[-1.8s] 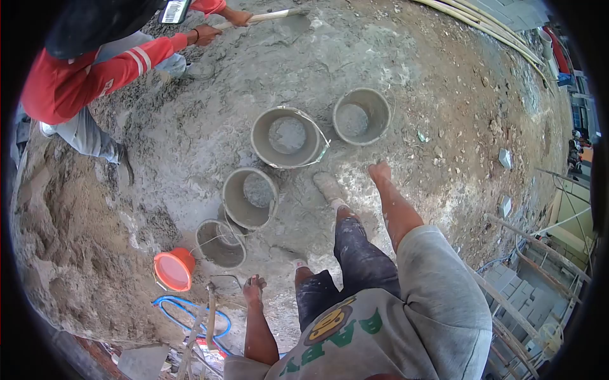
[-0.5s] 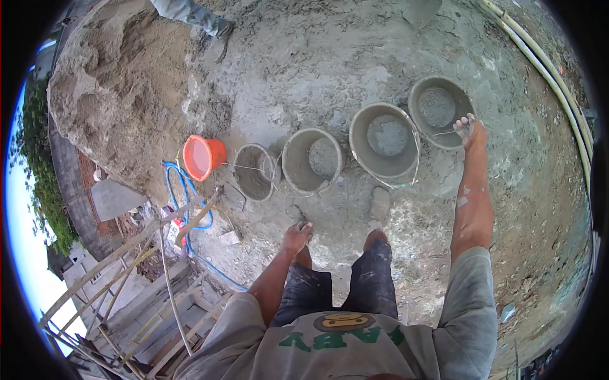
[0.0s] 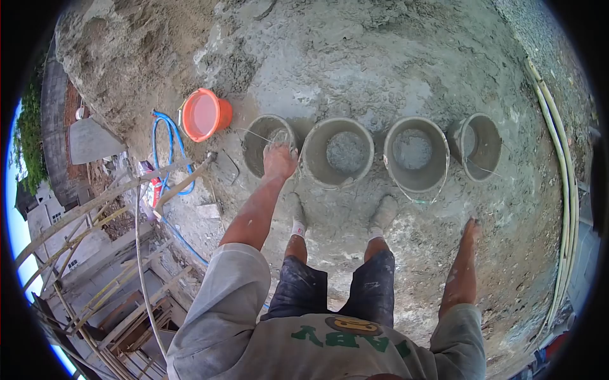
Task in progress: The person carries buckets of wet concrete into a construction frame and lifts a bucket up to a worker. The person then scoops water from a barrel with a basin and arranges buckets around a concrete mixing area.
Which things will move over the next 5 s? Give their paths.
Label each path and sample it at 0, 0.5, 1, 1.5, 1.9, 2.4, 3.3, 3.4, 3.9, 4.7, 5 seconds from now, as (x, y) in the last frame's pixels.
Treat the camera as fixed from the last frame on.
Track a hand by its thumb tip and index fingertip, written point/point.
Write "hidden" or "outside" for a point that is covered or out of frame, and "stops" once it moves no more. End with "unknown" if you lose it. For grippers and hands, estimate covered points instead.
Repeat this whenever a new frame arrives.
left hand: (295, 152)/(288, 145) (247, 170)/(245, 164) (205, 223)/(207, 221) (192, 234)/(199, 234) (197, 258)/(202, 259) (189, 236)/(195, 233) (192, 243)/(197, 245) (189, 243)/(195, 244) (188, 235)/(194, 233) stops
right hand: (471, 219)/(473, 221) (359, 254)/(364, 255) (275, 229)/(289, 225) (258, 245)/(281, 241) (293, 233)/(313, 236) (314, 238)/(331, 241) (280, 234)/(301, 231) (283, 238)/(304, 236) (291, 257)/(299, 262) (290, 245)/(306, 237) (293, 249)/(303, 250)

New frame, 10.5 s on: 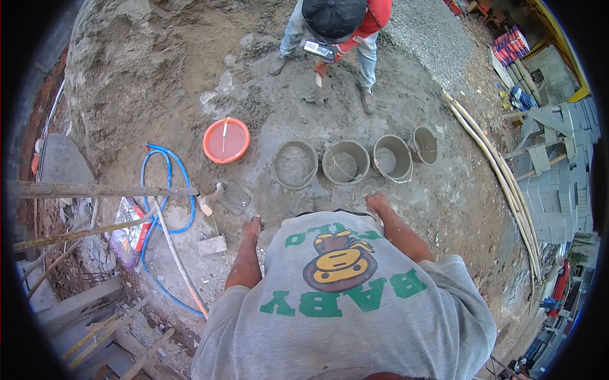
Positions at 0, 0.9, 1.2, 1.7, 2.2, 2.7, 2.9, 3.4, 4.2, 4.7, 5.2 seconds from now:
left hand: (259, 216)/(260, 221) (261, 217)/(262, 221) (259, 219)/(260, 222) (257, 217)/(258, 219) (257, 217)/(260, 220) (258, 223)/(260, 226) (256, 227)/(258, 230) (253, 224)/(254, 226) (252, 231)/(254, 234) (247, 228)/(251, 230) (255, 230)/(257, 234)
right hand: (364, 195)/(370, 202) (366, 197)/(373, 202) (364, 199)/(370, 204) (364, 197)/(368, 201) (364, 199)/(368, 202) (362, 204)/(368, 209) (358, 208)/(366, 211) (356, 209)/(363, 212) (352, 207)/(360, 210) (349, 214)/(359, 215) (357, 212)/(363, 213)

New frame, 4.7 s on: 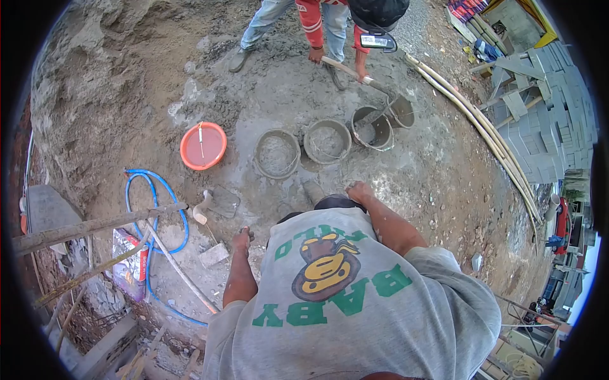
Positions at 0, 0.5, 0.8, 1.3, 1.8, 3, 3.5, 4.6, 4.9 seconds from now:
left hand: (246, 226)/(250, 228) (254, 227)/(257, 230) (268, 214)/(270, 217) (270, 166)/(275, 167) (264, 157)/(270, 158) (279, 181)/(278, 187) (256, 180)/(259, 185) (317, 113)/(310, 114) (291, 156)/(285, 161)
right hand: (345, 187)/(354, 187) (351, 185)/(357, 185) (338, 177)/(344, 175) (314, 154)/(323, 149) (327, 148)/(337, 146) (348, 163)/(355, 165) (336, 90)/(338, 74) (312, 165)/(310, 159) (319, 136)/(316, 131)

